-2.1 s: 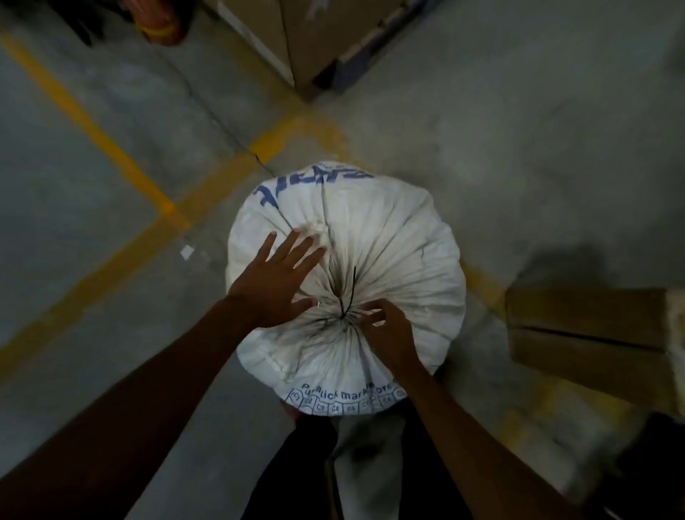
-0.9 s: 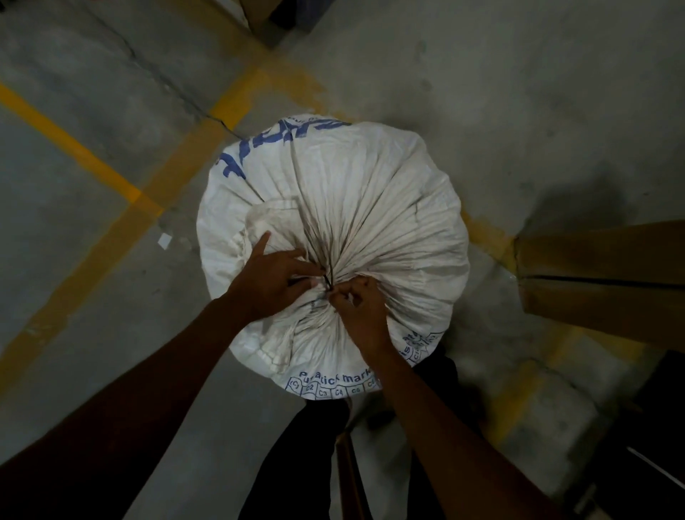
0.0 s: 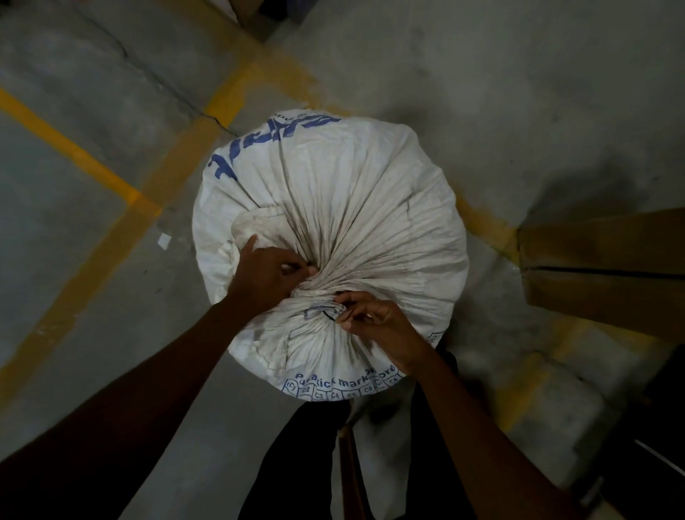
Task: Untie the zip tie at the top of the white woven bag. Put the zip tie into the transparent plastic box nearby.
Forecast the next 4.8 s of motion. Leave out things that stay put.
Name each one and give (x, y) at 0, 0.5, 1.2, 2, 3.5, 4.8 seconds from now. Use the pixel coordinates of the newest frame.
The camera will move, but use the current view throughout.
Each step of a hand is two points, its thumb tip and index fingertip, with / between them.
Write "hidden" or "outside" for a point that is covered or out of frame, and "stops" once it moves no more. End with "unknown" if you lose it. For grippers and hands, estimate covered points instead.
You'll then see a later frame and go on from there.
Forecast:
black zip tie: (331, 316) (306, 232) (489, 226) outside outside hidden
left hand: (315, 263)/(308, 269) (303, 202)/(300, 205) (448, 190)/(432, 195) outside (648, 224)/(670, 175) (242, 353)/(225, 314)
right hand: (342, 325)/(339, 317) (315, 246)/(309, 247) (521, 213)/(511, 204) outside outside (281, 309)/(195, 259)

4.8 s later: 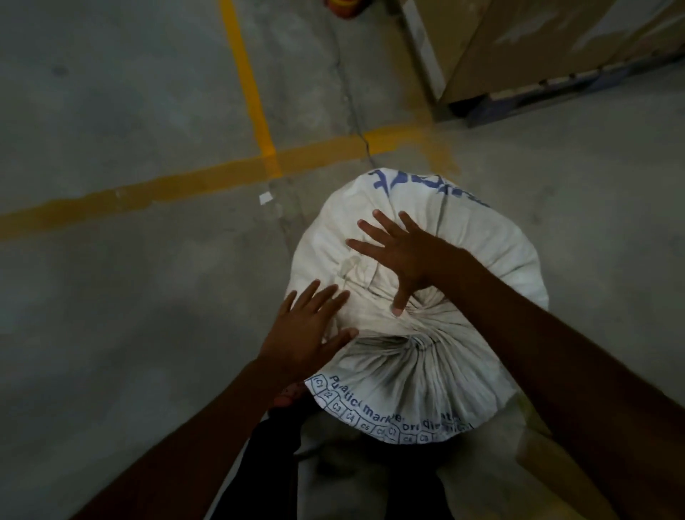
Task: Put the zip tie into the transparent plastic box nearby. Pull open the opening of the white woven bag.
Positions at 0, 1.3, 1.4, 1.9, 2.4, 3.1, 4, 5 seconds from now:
left hand: (353, 328)/(344, 289) (413, 297)/(382, 314) (421, 305)/(399, 312) (420, 345)/(417, 322) (428, 361)/(420, 335) (444, 390)/(427, 372) (442, 359)/(425, 306) (441, 334)/(422, 311)
right hand: (393, 315)/(353, 235) (437, 374)/(451, 370) (438, 380)/(423, 349) (441, 394)/(442, 362) (471, 401)/(460, 350) (478, 463)/(494, 433) (486, 353)/(499, 293) (501, 322)/(509, 300)

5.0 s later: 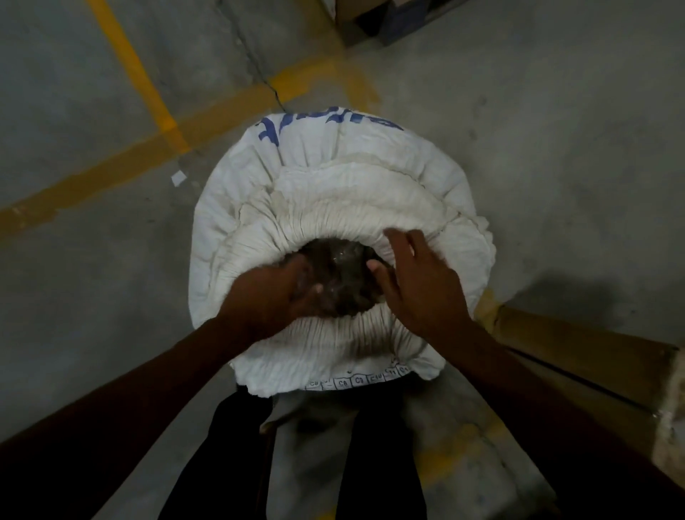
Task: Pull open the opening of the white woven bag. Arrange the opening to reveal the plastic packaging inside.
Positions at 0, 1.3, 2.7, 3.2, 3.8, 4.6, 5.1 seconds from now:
white woven bag: (340, 252) (338, 253) (341, 242) (342, 244) (337, 244) (335, 238) (334, 247)
left hand: (320, 286)/(307, 266) (319, 208)/(294, 210) (337, 199)/(320, 206) (329, 164)/(326, 182) (337, 127)/(301, 147) (310, 227)/(299, 226) (305, 297)/(305, 305)
right hand: (373, 260)/(389, 233) (368, 367)/(374, 360) (357, 228)/(396, 217) (377, 172)/(391, 208) (399, 87)/(393, 125) (354, 235)/(355, 240) (361, 317)/(370, 312)

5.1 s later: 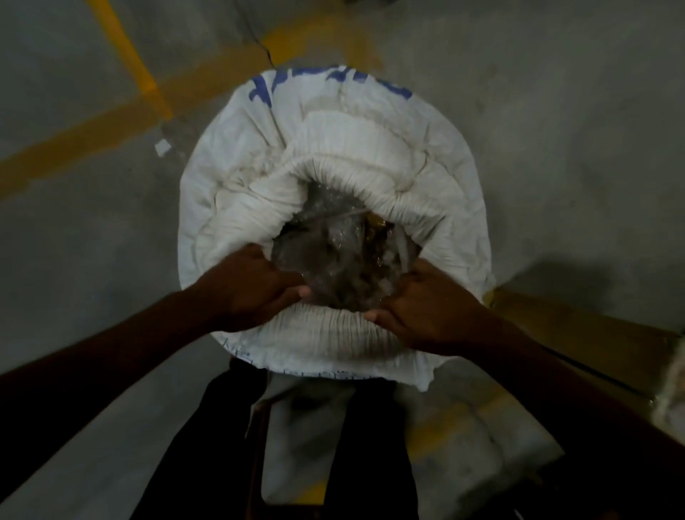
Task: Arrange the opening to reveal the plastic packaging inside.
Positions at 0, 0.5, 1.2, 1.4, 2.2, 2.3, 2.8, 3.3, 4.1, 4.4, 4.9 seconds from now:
left hand: (303, 282)/(302, 289) (297, 321)/(306, 325) (276, 236)/(258, 226) (281, 224)/(258, 232) (253, 211)/(248, 198) (254, 211)/(254, 178) (266, 178)/(265, 171) (270, 155)/(264, 163) (249, 238)/(253, 237) (232, 256)/(235, 253) (281, 224)/(287, 228)
right hand: (364, 305)/(373, 298) (394, 325)/(410, 341) (390, 265)/(420, 245) (375, 252)/(419, 252) (396, 218)/(425, 244) (404, 222)/(421, 252) (433, 180)/(412, 204) (451, 147)/(404, 177) (442, 249)/(417, 245) (471, 260)/(416, 265) (425, 215)/(384, 229)

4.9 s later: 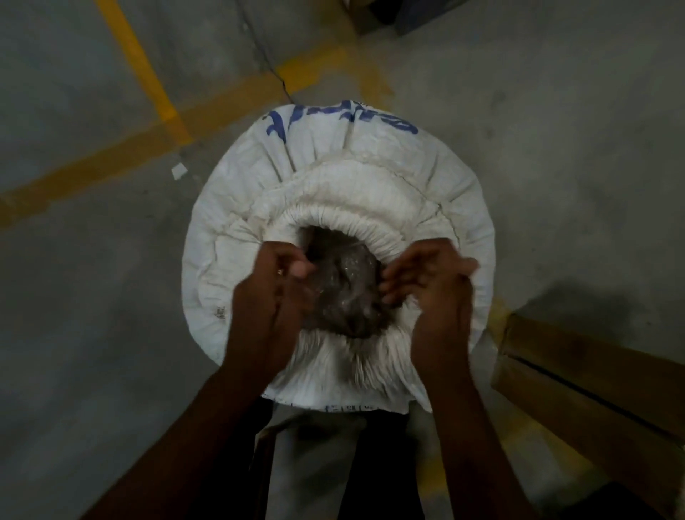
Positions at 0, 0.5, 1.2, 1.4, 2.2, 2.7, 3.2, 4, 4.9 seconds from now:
white woven bag: (338, 257) (345, 250) (347, 236) (345, 229) (340, 236) (340, 252) (336, 270) (335, 276) (337, 268)
left hand: (296, 258)/(302, 261) (314, 181)/(310, 146) (317, 114)/(302, 71) (319, 126)/(291, 55) (294, 154)/(278, 87) (313, 324)/(308, 327) (294, 370)/(284, 371) (266, 410)/(227, 435) (296, 383)/(291, 351)
right hand: (443, 252)/(400, 264) (453, 162)/(420, 146) (431, 83)/(417, 75) (433, 79)/(428, 52) (409, 135)/(420, 72) (359, 296)/(377, 324) (373, 375)/(380, 403) (392, 408)/(390, 397) (378, 365)/(363, 348)

